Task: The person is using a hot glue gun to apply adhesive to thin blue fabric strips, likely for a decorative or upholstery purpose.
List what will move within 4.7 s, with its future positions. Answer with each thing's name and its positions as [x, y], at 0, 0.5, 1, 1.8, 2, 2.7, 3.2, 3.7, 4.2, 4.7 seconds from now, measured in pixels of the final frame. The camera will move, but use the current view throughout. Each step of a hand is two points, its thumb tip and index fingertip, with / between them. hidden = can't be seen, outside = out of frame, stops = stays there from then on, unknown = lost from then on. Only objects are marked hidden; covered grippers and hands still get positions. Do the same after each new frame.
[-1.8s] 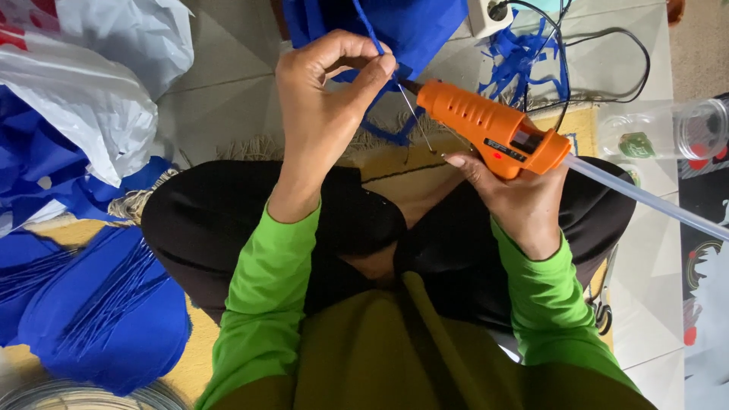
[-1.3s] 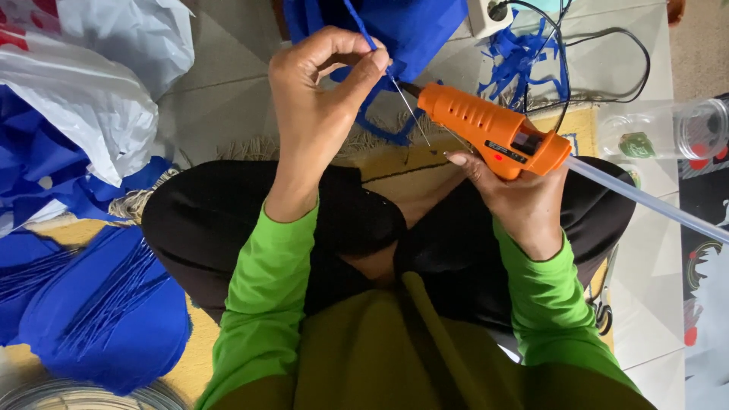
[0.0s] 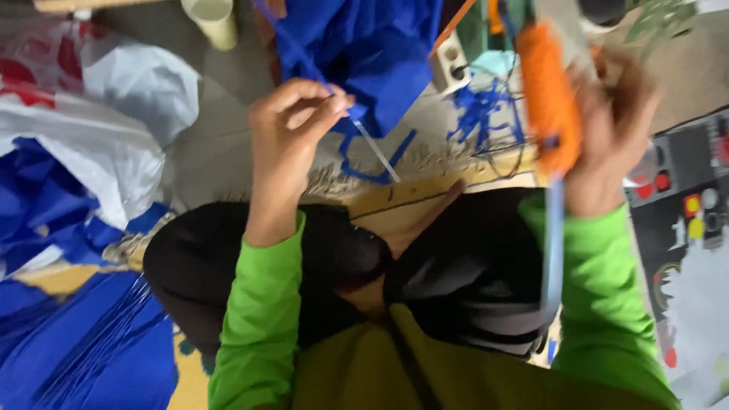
blue-wrapped wire stem: [322, 80] [271, 32] [300, 54] [402, 112] [403, 114] [406, 114] [400, 110] [399, 110] [407, 110] [404, 109]
thin blue fabric strip: [351, 165] [357, 158] [354, 161] [407, 188] [420, 193] [420, 182] [425, 190] [411, 188] [416, 188] [419, 188]
left hand: [345, 99]/[340, 101] [336, 101]/[330, 104] [350, 101]/[346, 103] [415, 147]/[407, 154] [417, 147]/[408, 153] [419, 152]/[415, 143] [416, 136]/[407, 141] [422, 139]/[404, 140] [423, 132]/[407, 140] [420, 129]/[404, 138]

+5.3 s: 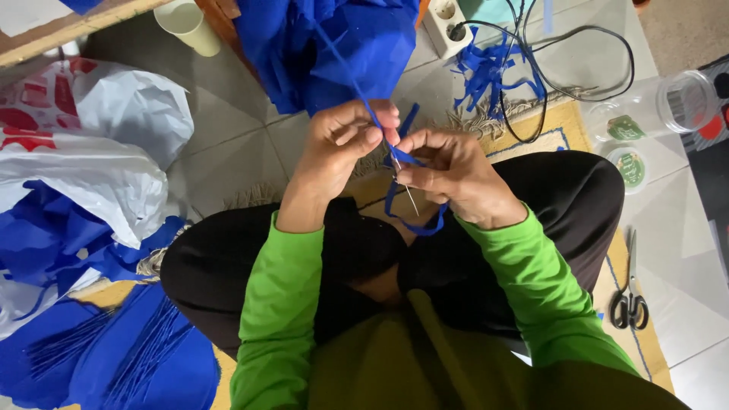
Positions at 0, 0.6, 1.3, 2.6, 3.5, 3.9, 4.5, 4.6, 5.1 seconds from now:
blue-wrapped wire stem: [363, 99] [374, 109] [373, 95] [378, 94] [382, 112] [382, 91] [365, 110] [365, 111] [366, 99]
thin blue fabric strip: [392, 194] [406, 184] [421, 164] [418, 163] [403, 182] [424, 173] [407, 175] [402, 177] [424, 172]
left hand: [390, 133]/[393, 124] [395, 146]/[392, 146] [393, 123]/[382, 124] [393, 114]/[383, 122] [392, 131]/[388, 135] [394, 116]/[388, 117] [393, 155]/[396, 154] [393, 154]/[395, 156] [399, 125]/[400, 125]
right hand: [401, 175]/[397, 158] [403, 159]/[395, 163] [400, 158]/[399, 147] [401, 163]/[400, 147] [399, 161]/[392, 158] [404, 151]/[403, 144] [404, 180]/[398, 180] [405, 177]/[396, 175] [407, 154]/[403, 145]

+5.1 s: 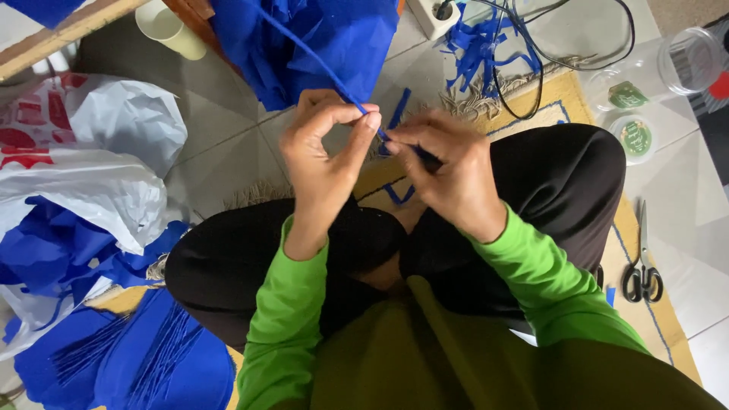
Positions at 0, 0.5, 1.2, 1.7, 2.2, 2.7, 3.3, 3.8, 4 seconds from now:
blue-wrapped wire stem: [341, 88] [368, 90] [350, 93] [358, 73] [332, 84] [309, 84] [290, 107] [279, 119] [280, 125]
thin blue fabric strip: [408, 157] [394, 188] [386, 153] [421, 145] [414, 151] [411, 159] [405, 169] stops
left hand: [375, 111]/[377, 112] [384, 128]/[397, 122] [372, 122]/[372, 140] [358, 102]/[363, 93] [355, 98]/[360, 103] [320, 87]/[330, 92] [237, 80]/[257, 88] [167, 81]/[201, 91] [161, 80]/[194, 90]
right hand: [389, 140]/[384, 132] [389, 144]/[387, 151] [387, 144]/[379, 141] [395, 135]/[393, 135] [391, 139]/[388, 139] [388, 146]/[383, 146] [390, 156]/[383, 159] [390, 156]/[383, 162] [386, 161]/[378, 166]

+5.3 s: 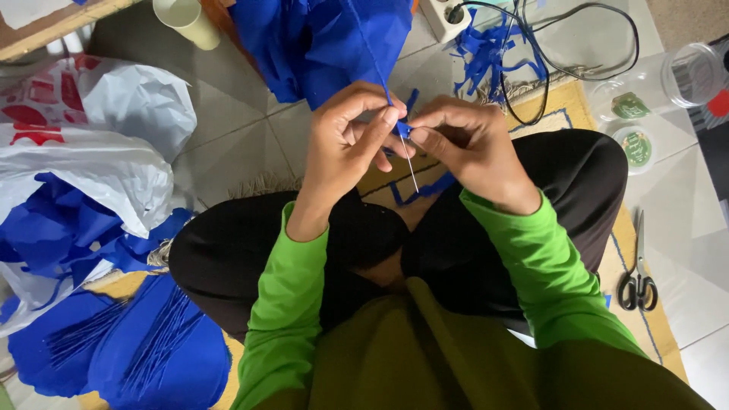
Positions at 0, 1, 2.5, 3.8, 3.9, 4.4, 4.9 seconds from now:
blue-wrapped wire stem: [378, 71] [389, 72] [390, 63] [399, 65] [401, 65] [379, 70] [383, 55]
thin blue fabric strip: [406, 131] [411, 133] [412, 132] [432, 136] [433, 136] [411, 137] [424, 134]
left hand: [393, 111]/[405, 114] [407, 120]/[412, 115] [407, 118]/[408, 116] [410, 104]/[408, 105] [414, 105]/[410, 107] [400, 123]/[411, 121] [395, 108]/[399, 109]
right hand: [410, 128]/[401, 126] [410, 131]/[401, 135] [410, 131]/[405, 128] [408, 131]/[411, 128] [409, 129]/[413, 130] [405, 143]/[401, 144] [409, 130]/[401, 124]

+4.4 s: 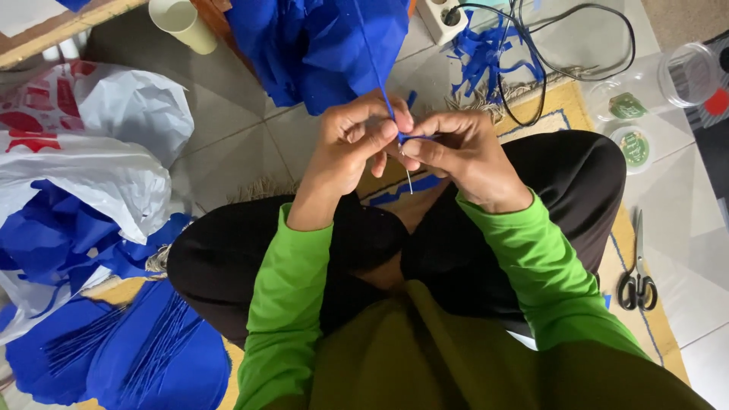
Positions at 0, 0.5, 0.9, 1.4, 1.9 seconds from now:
blue-wrapped wire stem: [377, 73] [381, 58] [382, 58] [383, 61] [397, 55]
thin blue fabric strip: [410, 140] [423, 137] [427, 144] [415, 133] [432, 140]
left hand: [399, 126]/[410, 124] [394, 111]/[398, 112] [406, 117]/[403, 117] [393, 116]/[400, 116] [406, 105]/[404, 106]
right hand: [404, 146]/[400, 147] [409, 133]/[400, 128] [405, 139]/[409, 138] [407, 130]/[399, 129] [405, 137]/[408, 131]

